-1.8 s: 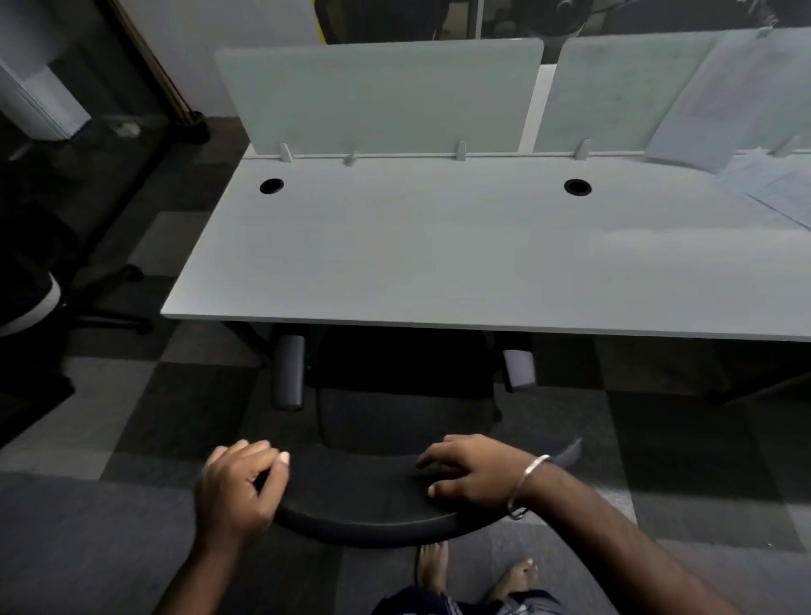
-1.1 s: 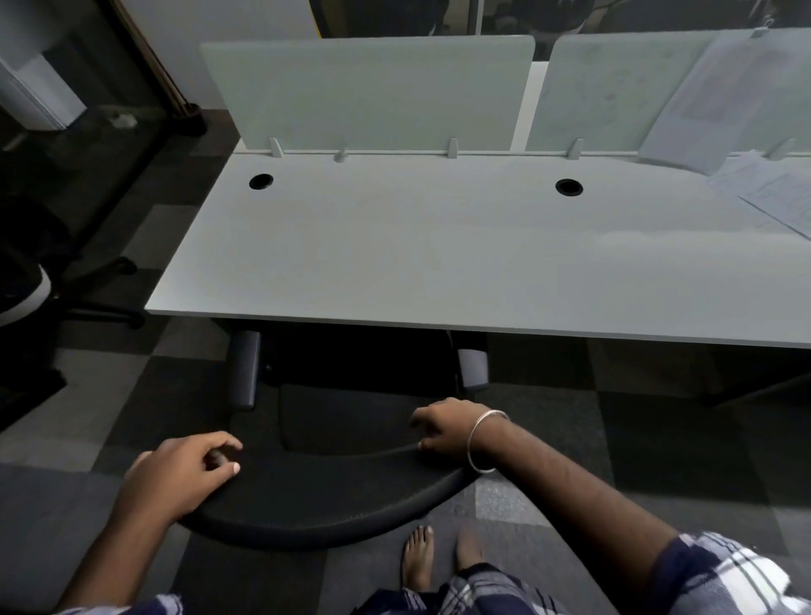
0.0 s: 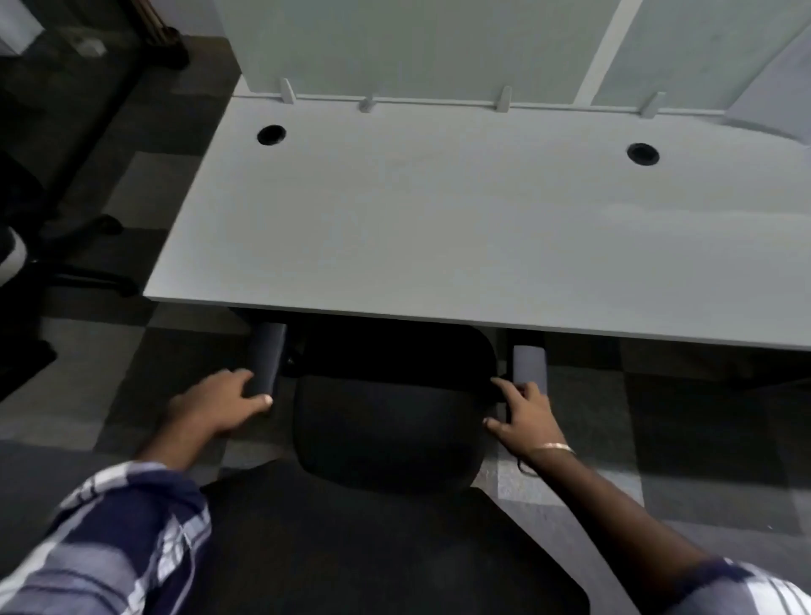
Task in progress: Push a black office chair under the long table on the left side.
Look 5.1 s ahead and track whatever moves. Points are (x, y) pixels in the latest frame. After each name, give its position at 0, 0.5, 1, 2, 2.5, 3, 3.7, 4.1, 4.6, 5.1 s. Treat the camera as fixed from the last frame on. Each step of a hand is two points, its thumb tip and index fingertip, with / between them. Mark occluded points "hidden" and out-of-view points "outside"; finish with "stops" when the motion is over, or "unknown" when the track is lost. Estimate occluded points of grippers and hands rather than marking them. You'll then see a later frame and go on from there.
black mesh-back office chair: (387, 482) (383, 483) (384, 488) (377, 499) (377, 499) (384, 528) (375, 500) (335, 436) (284, 374) (276, 357)
left hand: (269, 395)/(246, 373) (285, 394)/(246, 355) (281, 393)/(240, 379) (263, 413)/(267, 408) (261, 501)/(248, 513) (280, 560)/(263, 584) (234, 497)/(252, 512) (214, 374)/(218, 387) (179, 290)/(188, 309) (174, 271)/(191, 288)
right hand: (488, 422)/(496, 378) (502, 402)/(508, 355) (503, 407)/(513, 358) (504, 454)/(508, 405) (506, 549)/(493, 492) (503, 598)/(500, 575) (504, 515)/(526, 539) (447, 396)/(463, 416) (347, 329)/(359, 352) (345, 304)/(358, 330)

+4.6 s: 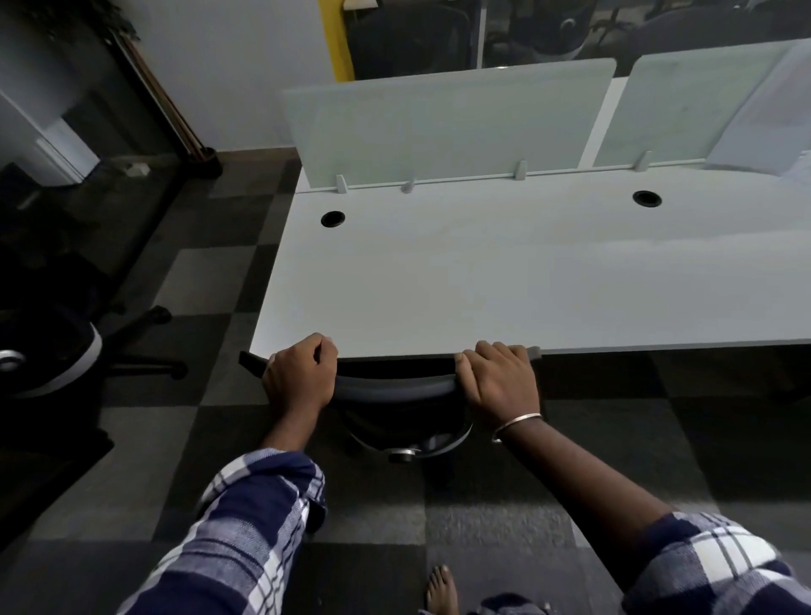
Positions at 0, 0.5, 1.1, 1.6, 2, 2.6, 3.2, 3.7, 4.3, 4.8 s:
black mesh-back office chair: (399, 408) (393, 392) (419, 415) (432, 397) (431, 395) (465, 403) (520, 395) hidden hidden hidden
left hand: (323, 339)/(324, 356) (317, 325)/(323, 339) (346, 343)/(344, 367) (366, 326)/(366, 353) (369, 327)/(368, 350) (412, 369)/(415, 374) (646, 425)/(653, 379) outside outside outside
right hand: (466, 355)/(473, 375) (459, 335)/(467, 358) (488, 370)/(498, 392) (512, 340)/(509, 356) (511, 334)/(503, 347) (530, 391)/(531, 348) (746, 455)/(747, 404) outside outside outside

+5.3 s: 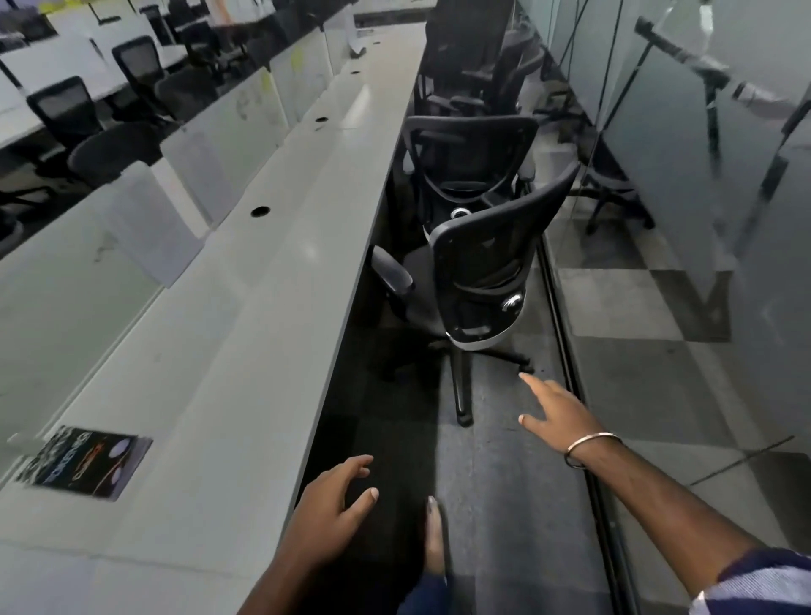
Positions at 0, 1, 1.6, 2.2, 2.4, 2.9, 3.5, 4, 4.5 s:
black mesh-back office chair: (475, 289) (469, 280) (477, 282) (474, 289) (471, 292) (459, 302) (444, 338) (422, 391) (411, 463)
left hand: (374, 492)/(373, 458) (427, 257)/(418, 232) (465, 239)/(463, 232) (446, 246)/(445, 239) (439, 251)/(442, 246) (426, 263)/(425, 246) (412, 319)/(394, 263) (392, 399)/(359, 329) (372, 533)/(340, 442)
right hand: (523, 419)/(525, 377) (519, 222)/(521, 213) (501, 233)/(507, 225) (500, 243)/(516, 233) (492, 250)/(511, 239) (469, 264)/(487, 254) (456, 304)/(470, 292) (441, 371)/(454, 357) (433, 480)/(448, 446)

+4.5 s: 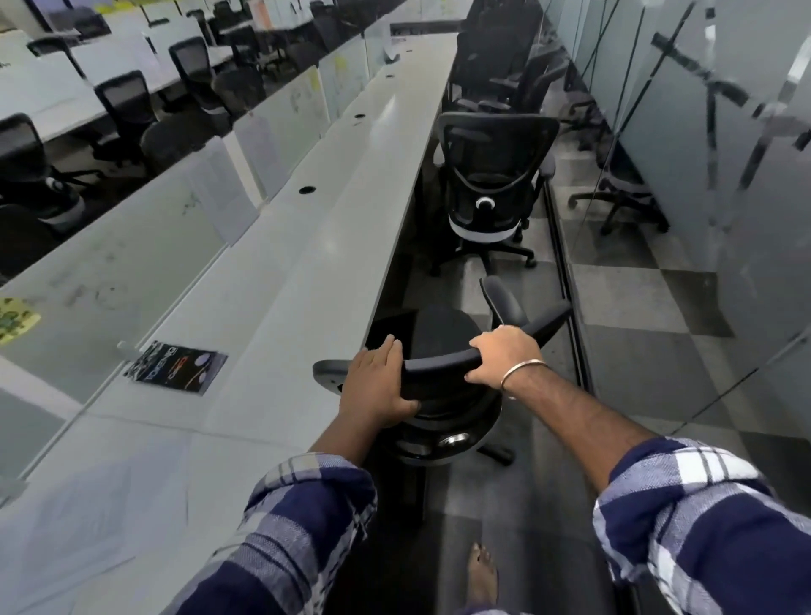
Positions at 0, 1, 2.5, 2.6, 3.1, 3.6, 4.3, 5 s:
black mesh-back office chair: (437, 396) outside hidden hidden hidden outside outside outside
left hand: (419, 406)/(395, 342) outside unknown
right hand: (465, 374)/(477, 353) outside unknown

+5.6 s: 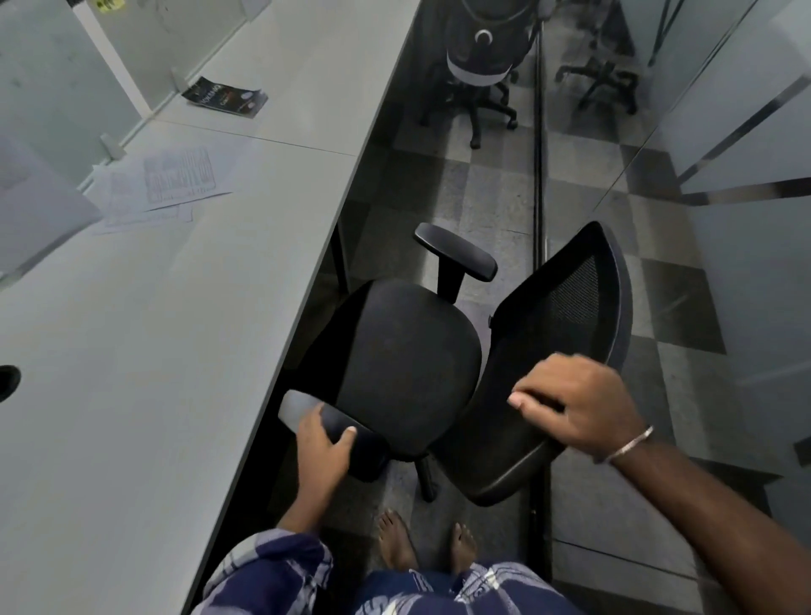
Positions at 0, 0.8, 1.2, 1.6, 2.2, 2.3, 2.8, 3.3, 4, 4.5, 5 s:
black mesh-back office chair: (456, 387) (437, 397) (430, 411) (420, 431) (418, 444) (419, 442) (424, 425) (426, 422) (442, 395) (425, 379) (389, 364)
left hand: (354, 434)/(330, 413) (434, 428)/(428, 395) (470, 397)/(447, 390) (443, 359)/(432, 365) (435, 359)/(433, 363) (434, 359)/(432, 363) (448, 359)/(439, 364) (440, 395)/(414, 383) (464, 376)/(443, 389) (462, 334)/(454, 364) (395, 285)/(390, 315)
right hand: (520, 387)/(526, 394) (473, 420)/(465, 411) (530, 359)/(525, 345) (530, 324)/(540, 304) (511, 319)/(537, 290) (514, 314)/(539, 296) (529, 338)/(514, 325) (522, 390)/(510, 382) (546, 286)/(530, 298) (511, 233)/(504, 248) (439, 234)/(436, 243)

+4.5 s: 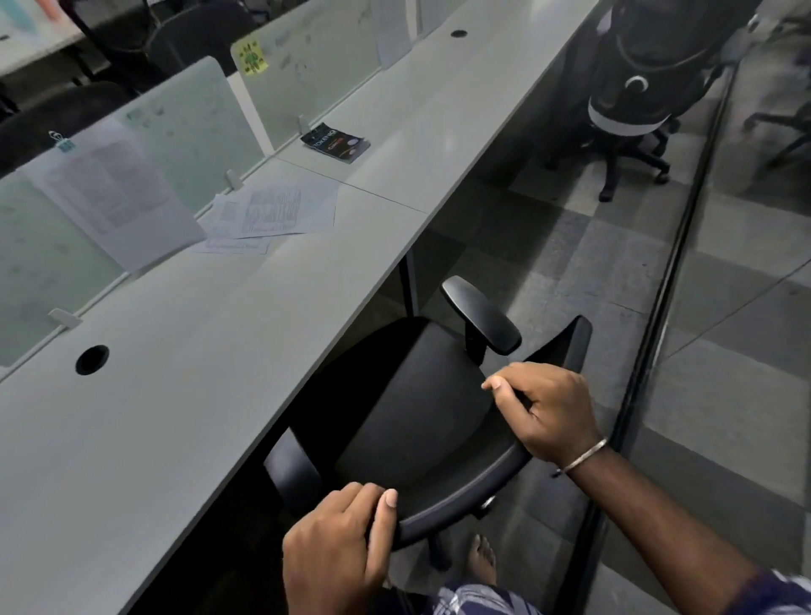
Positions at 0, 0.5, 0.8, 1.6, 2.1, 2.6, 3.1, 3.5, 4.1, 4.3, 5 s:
black mesh-back office chair: (444, 457) (414, 426) (392, 388) (419, 324) (416, 315) (374, 297) (374, 297) hidden hidden hidden hidden
left hand: (386, 486)/(379, 510) (350, 396)/(341, 424) (325, 338)/(320, 367) (348, 311)/(341, 325) (381, 288)/(380, 256) (506, 219)/(507, 197) (536, 177)/(531, 167) (540, 117)/(536, 116) (605, 56)/(601, 60) (634, 40)/(630, 45) outside
right hand: (500, 373)/(491, 385) (422, 348)/(420, 355) (382, 326)/(375, 318) (372, 273)/(369, 266) (427, 276)/(427, 244) (559, 250)/(552, 244) (596, 198)/(589, 199) (584, 126)/(578, 125) (653, 87)/(648, 86) (671, 83)/(669, 85) outside

